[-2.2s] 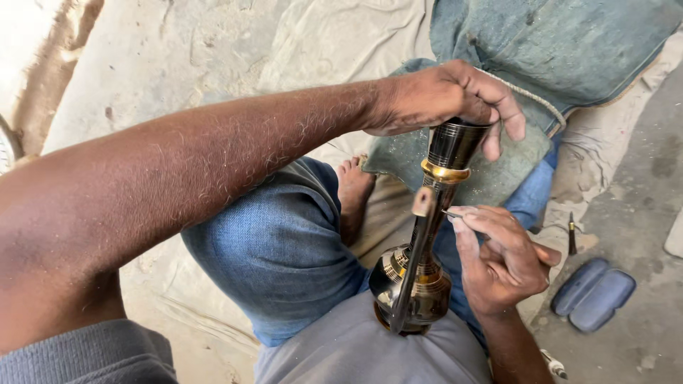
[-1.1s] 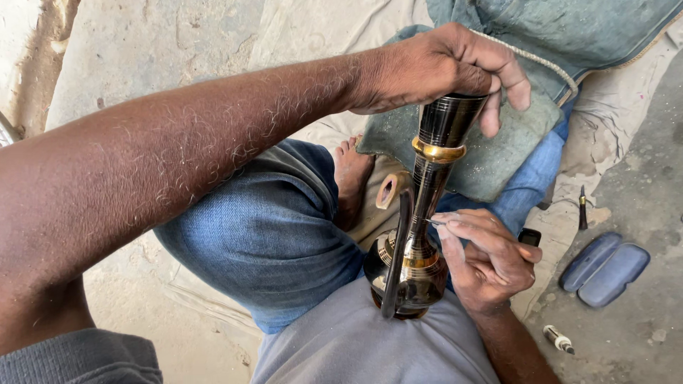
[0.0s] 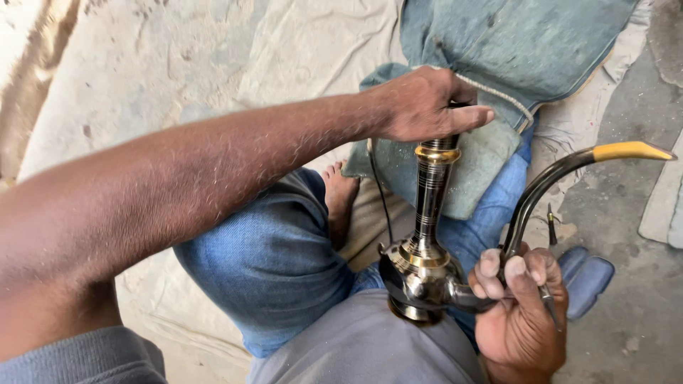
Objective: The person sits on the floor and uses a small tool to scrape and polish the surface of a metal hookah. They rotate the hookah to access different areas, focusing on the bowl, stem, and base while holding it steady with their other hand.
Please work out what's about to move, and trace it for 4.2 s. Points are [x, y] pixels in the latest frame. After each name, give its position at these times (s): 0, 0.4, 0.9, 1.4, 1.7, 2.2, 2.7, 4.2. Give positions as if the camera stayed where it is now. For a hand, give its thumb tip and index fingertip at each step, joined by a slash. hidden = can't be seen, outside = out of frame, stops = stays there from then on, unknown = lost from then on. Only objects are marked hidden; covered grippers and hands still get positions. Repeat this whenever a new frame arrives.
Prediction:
black and gold metal hookah with curved spout: [425, 241] [480, 247] [523, 175] [508, 180] [491, 174] [477, 169] stops
small metal scraping tool: [549, 304] [624, 326] [560, 243] [482, 289] [511, 268] hidden hidden [540, 230]
left hand: [490, 117]/[468, 115] [511, 177]/[492, 136] [482, 213]/[480, 181] [503, 213]/[492, 168] [502, 207]/[485, 166] [507, 226]/[498, 186] [513, 228]/[506, 189] [513, 227]/[513, 190]
right hand: [517, 267]/[529, 286] [578, 260]/[589, 286] [535, 204]/[554, 215] [464, 294]/[485, 263] [489, 267]/[514, 261] [504, 215]/[534, 201] [503, 217]/[534, 204] [511, 214]/[542, 203]

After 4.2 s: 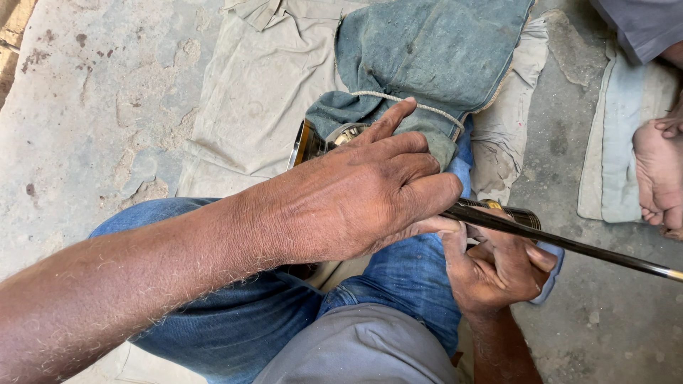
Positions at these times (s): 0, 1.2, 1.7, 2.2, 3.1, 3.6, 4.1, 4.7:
black and gold metal hookah with curved spout: [399, 186] [371, 169] [368, 167] [371, 176] [339, 189] [362, 216] [370, 220] [369, 221]
small metal scraping tool: [475, 233] [421, 258] [500, 269] [457, 273] [449, 209] [428, 199] [422, 187] [419, 189]
left hand: [439, 235]/[434, 202] [384, 114]/[354, 131] [388, 119]/[367, 142] [398, 161]/[407, 149] [344, 115]/[351, 118] [374, 139]/[376, 141] [383, 140]/[384, 142] [384, 142]/[385, 144]
right hand: [450, 221]/[472, 208] [404, 244]/[419, 245] [491, 219]/[510, 225] [426, 264]/[454, 263] [426, 217]/[456, 170] [390, 199]/[404, 185] [385, 183]/[395, 172] [384, 187]/[393, 177]

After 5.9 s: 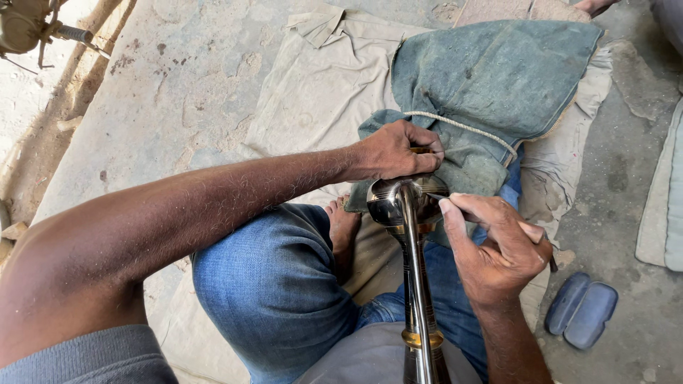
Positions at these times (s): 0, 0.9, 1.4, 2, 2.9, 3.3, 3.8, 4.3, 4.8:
black and gold metal hookah with curved spout: [413, 239] [407, 242] [422, 193] [420, 173] [439, 165] [452, 166] [456, 164] [463, 167] [461, 168]
small metal scraping tool: [478, 213] [453, 242] hidden hidden [470, 212] [481, 198] [488, 204] [473, 225] [490, 199]
left hand: [436, 164]/[436, 165] [434, 166]/[431, 169] [420, 123]/[424, 133] [464, 134]/[472, 131] [504, 89]/[479, 86] [514, 90]/[483, 85] [524, 81]/[489, 75] [533, 76]/[497, 67] [528, 85]/[495, 73]
right hand: [444, 204]/[457, 194] [427, 238]/[437, 232] [480, 243]/[495, 233] [509, 138]/[523, 129] [442, 200]/[452, 196] [443, 195]/[453, 181] [452, 196]/[459, 189] [448, 214]/[451, 213] [454, 192]/[463, 180]

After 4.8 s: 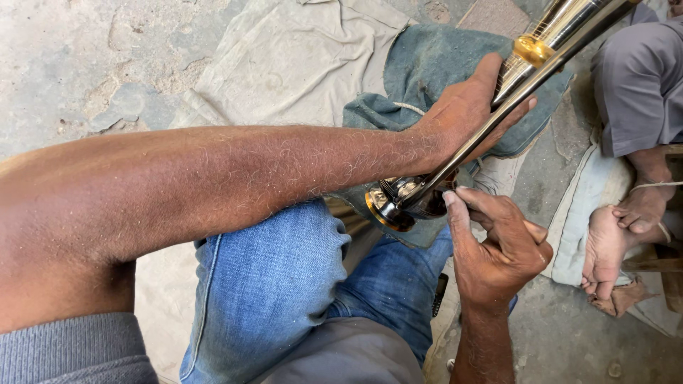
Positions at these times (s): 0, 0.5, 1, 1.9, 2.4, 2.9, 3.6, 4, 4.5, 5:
black and gold metal hookah with curved spout: [443, 171] [439, 171] [433, 168] [411, 197] [388, 227] stops
small metal scraping tool: [486, 210] [480, 221] [466, 232] [520, 224] [469, 216] [457, 223] [468, 218] [450, 237] [461, 220] [461, 224]
left hand: [529, 104]/[498, 84] [528, 99]/[496, 79] [522, 98]/[492, 79] [412, 287]/[412, 279] [388, 305]/[398, 309] [380, 309]/[396, 313] [387, 308]/[397, 314] [384, 309]/[390, 311] [381, 307]/[398, 311] [381, 308]/[397, 311]
right hand: [449, 196]/[464, 186] [444, 208]/[458, 206] [433, 217]/[444, 217] [519, 220]/[523, 213] [465, 215]/[482, 212] [431, 210]/[449, 204] [433, 202]/[449, 196] [419, 223]/[434, 220] [433, 203]/[452, 198] [431, 208]/[448, 205]

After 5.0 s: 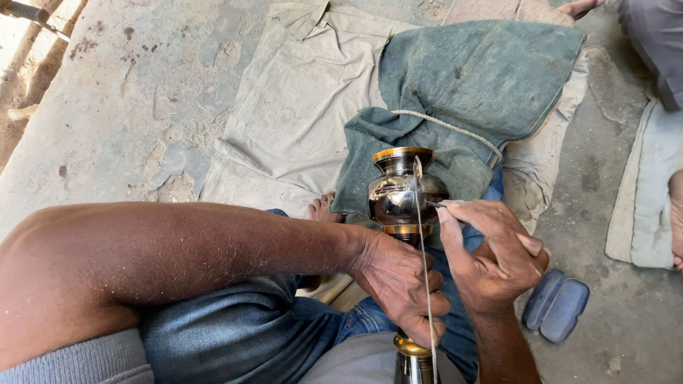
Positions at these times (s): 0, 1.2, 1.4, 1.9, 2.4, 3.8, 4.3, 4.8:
black and gold metal hookah with curved spout: [408, 237] [438, 180] [438, 148] [459, 169] [459, 155] [455, 178] [455, 173] [455, 171]
small metal scraping tool: [475, 222] hidden hidden hidden hidden [499, 232] [491, 224] [492, 222]
left hand: [419, 317]/[434, 319] [471, 239]/[495, 233] [525, 200]/[525, 177] unknown
right hand: [443, 210]/[456, 205] [523, 144]/[544, 131] [516, 104]/[532, 89] [540, 33]/[556, 16] [568, 5]/outside [488, 231]/[503, 228] [459, 212]/[471, 206] [457, 210]/[467, 201]

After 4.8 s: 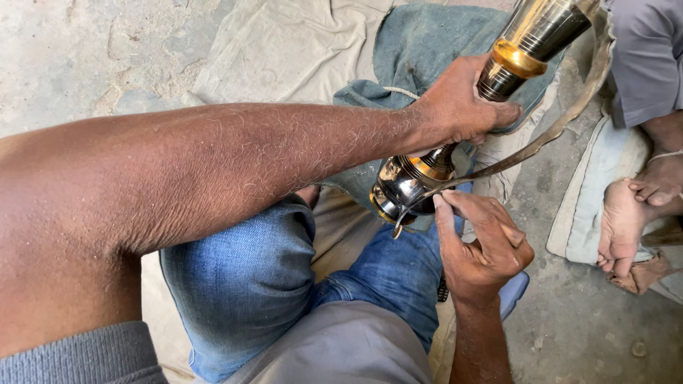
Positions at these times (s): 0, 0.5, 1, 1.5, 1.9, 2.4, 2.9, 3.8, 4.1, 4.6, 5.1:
black and gold metal hookah with curved spout: [437, 159] [433, 158] [432, 157] [434, 155] [432, 159] [433, 158] [473, 153] [384, 216] [383, 227] [382, 218] [380, 218]
small metal scraping tool: [474, 213] [461, 219] [459, 223] [475, 207] [461, 227] [453, 236] [520, 169] [469, 219] [469, 238] [459, 219] [460, 207]
left hand: [519, 113]/[525, 74] [516, 110]/[520, 68] [513, 109]/[518, 66] [514, 108]/[515, 70] [517, 113]/[524, 69] [518, 113]/[525, 74] [496, 146]/[507, 116] [314, 267]/[279, 237] [316, 282]/[275, 256] [322, 261]/[284, 233] [327, 261]/[289, 228]
right hand: [439, 198]/[452, 190] [433, 207]/[441, 201] [434, 209]/[440, 207] [439, 195]/[452, 185] [434, 210]/[444, 206] [431, 224]/[439, 223] [513, 164]/[525, 158] [456, 217]/[474, 208] [458, 232]/[475, 228] [448, 208]/[457, 204] [435, 198]/[427, 182]

